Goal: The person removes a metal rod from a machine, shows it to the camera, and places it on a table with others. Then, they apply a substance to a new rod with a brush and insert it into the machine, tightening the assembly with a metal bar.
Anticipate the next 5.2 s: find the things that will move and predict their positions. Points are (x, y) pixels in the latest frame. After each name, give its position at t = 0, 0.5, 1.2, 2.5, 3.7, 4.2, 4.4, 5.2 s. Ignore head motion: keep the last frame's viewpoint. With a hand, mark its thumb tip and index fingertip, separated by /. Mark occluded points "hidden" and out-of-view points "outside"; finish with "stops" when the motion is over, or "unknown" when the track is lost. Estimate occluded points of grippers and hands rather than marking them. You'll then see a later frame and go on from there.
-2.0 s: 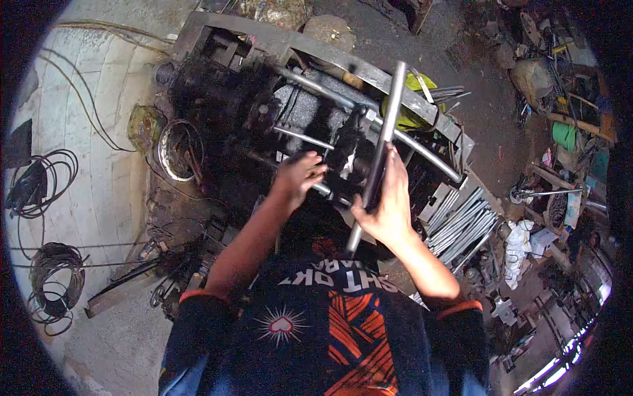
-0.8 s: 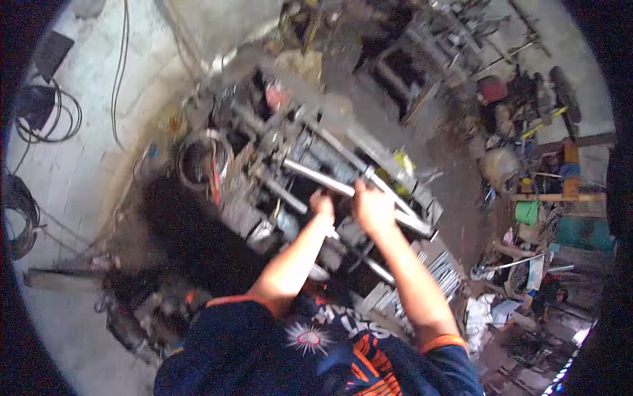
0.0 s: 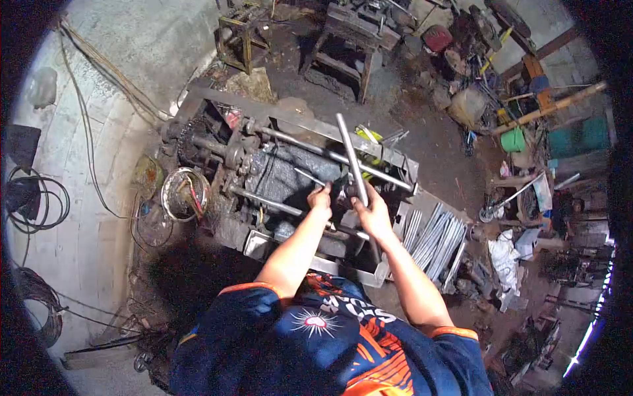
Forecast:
thick metal handle bar: (353, 163) (351, 194) (333, 162) (339, 171) stops
thin steel rod: (315, 179) (307, 179) (300, 172) (189, 200) (277, 292) (320, 283) (310, 288) (428, 265)
left hand: (329, 182)/(324, 185) (318, 178)/(317, 185) (314, 175)/(312, 179) (165, 213)/(168, 202) (263, 337)/(246, 297) (229, 287)/(243, 268) (222, 282)/(242, 262) (425, 290)/(418, 289)
right hand: (354, 201)/(364, 182) (357, 190)/(387, 194) (366, 211)/(370, 189) (221, 194)/(211, 189) (359, 325)/(335, 306) (505, 323)/(497, 249) (509, 333)/(513, 251) (419, 301)/(423, 294)

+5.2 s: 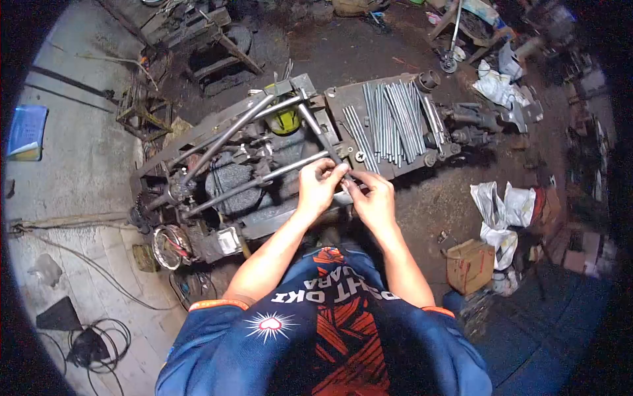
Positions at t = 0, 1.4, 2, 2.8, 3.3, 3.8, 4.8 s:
thin steel rod: (323, 142) (370, 119) (370, 122) (370, 121) (370, 125) (372, 125) (373, 118)
left hand: (346, 167)/(342, 172) (366, 142)/(369, 133) (361, 134)/(359, 128) (363, 141)/(363, 134) (367, 154)/(369, 146) (366, 154)/(370, 143) (364, 149)/(366, 139)
right hand: (349, 183)/(352, 172) (373, 142)/(373, 142) (367, 133)/(370, 133) (368, 131)/(371, 131) (370, 134)/(370, 134) (371, 138)/(372, 139) (376, 139)/(376, 139)

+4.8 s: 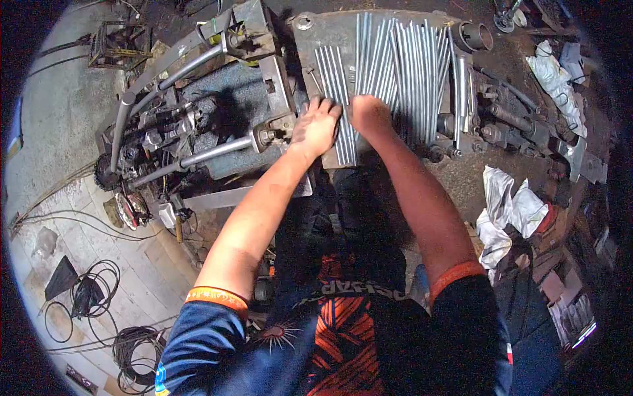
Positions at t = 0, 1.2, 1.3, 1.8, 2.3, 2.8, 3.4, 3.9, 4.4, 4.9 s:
thin steel rod: hidden hidden hidden hidden hidden hidden (363, 80) (362, 80) (375, 80) (95, 292)
left hand: (329, 125)/(338, 108) (356, 144)/(360, 112) (343, 136)/(352, 107) (346, 113)/(348, 111) (350, 112)/(353, 112) (347, 108)/(352, 107) (347, 112)/(350, 111) (376, 116)/(362, 113) (368, 133)/(364, 128) unknown
right hand: (356, 108)/(358, 107) (372, 123)/(374, 117) (376, 123)/(374, 117) (366, 123)/(371, 120) (354, 130)/(356, 130) (348, 122)/(352, 121) (391, 106)/(396, 101) (396, 104)/(400, 99) (375, 122)/(374, 107) (220, 299)/(192, 286)

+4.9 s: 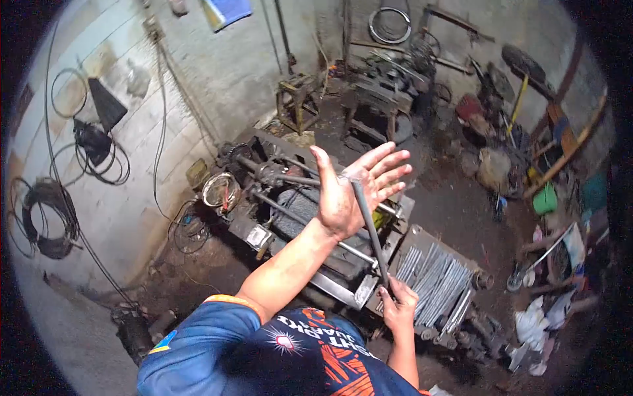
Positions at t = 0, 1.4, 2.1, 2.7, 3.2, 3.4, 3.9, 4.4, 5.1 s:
thick metal handle bar: (302, 180) (302, 180) (302, 180) (302, 180) (302, 180) (302, 180) (302, 180) (331, 188) (348, 207)
thin steel rod: (372, 233) (254, 182) (246, 167) (321, 255) (370, 240) (370, 243) (350, 232) (341, 222) (346, 223)
left hand: (308, 147)/(395, 144) (161, 138)/(167, 134) (198, 140)/(192, 142) (273, 218)/(284, 230) (306, 200)/(307, 202) (314, 198)/(313, 203) (310, 208)/(312, 202) (300, 199)/(302, 199) (302, 196)/(304, 194)
right hand: (383, 291)/(387, 277) (260, 216)/(266, 204) (203, 154)/(227, 113) (381, 257)/(369, 266) (413, 246)/(406, 247) (413, 243)/(408, 246) (376, 219)/(373, 218) (353, 201)/(363, 206) (283, 254)/(292, 252)

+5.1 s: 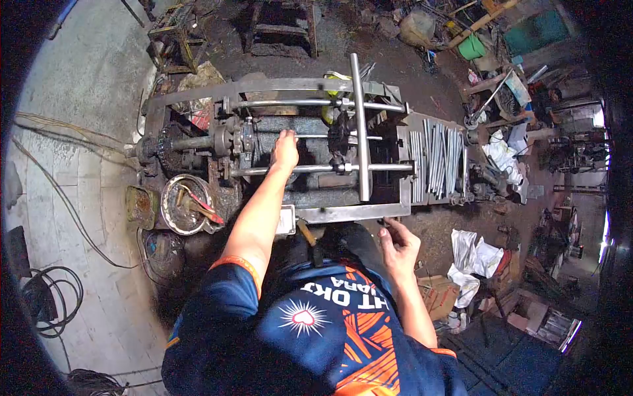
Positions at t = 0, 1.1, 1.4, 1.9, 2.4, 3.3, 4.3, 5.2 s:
thick metal handle bar: (361, 126) (336, 122) (336, 120) (340, 122) (353, 124) stops
red-handled toothbrush: hidden hidden hidden hidden hidden (222, 186) (330, 132) (304, 155)
small wooden stick: hidden hidden hidden hidden hidden (170, 196) (300, 136) (297, 140)
left hand: (295, 140)/(293, 135) (331, 163)/(325, 162) (299, 145)/(297, 145) (313, 166)/(307, 161) (218, 202)/(215, 204) (176, 196)/(175, 197) (293, 138)/(295, 136) (293, 142)/(296, 141)
right hand: (383, 232)/(386, 222) (343, 80)/(356, 72) (370, 84)/(379, 83) (367, 79)/(373, 78) (281, 152)/(284, 142) (230, 188)/(229, 190) (324, 147)/(327, 139) (302, 173)/(308, 164)

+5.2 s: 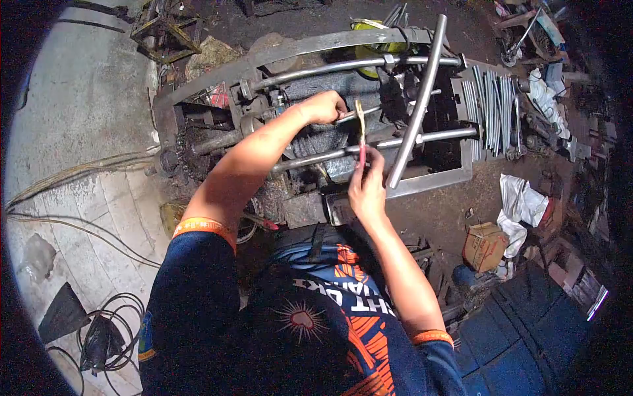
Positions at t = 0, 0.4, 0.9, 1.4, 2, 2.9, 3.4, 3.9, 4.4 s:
red-handled toothbrush: (362, 141) (381, 146) (375, 143) (372, 139) (374, 138) (356, 143) (361, 146) (370, 140) (359, 141)
right hand: (363, 163)/(368, 150) (384, 169)/(391, 148) (380, 164)/(384, 147) (381, 161)/(378, 145) (375, 163)/(380, 139) (367, 170)/(361, 145) (374, 171)/(368, 147) (373, 168)/(375, 140) (367, 167)/(364, 145)

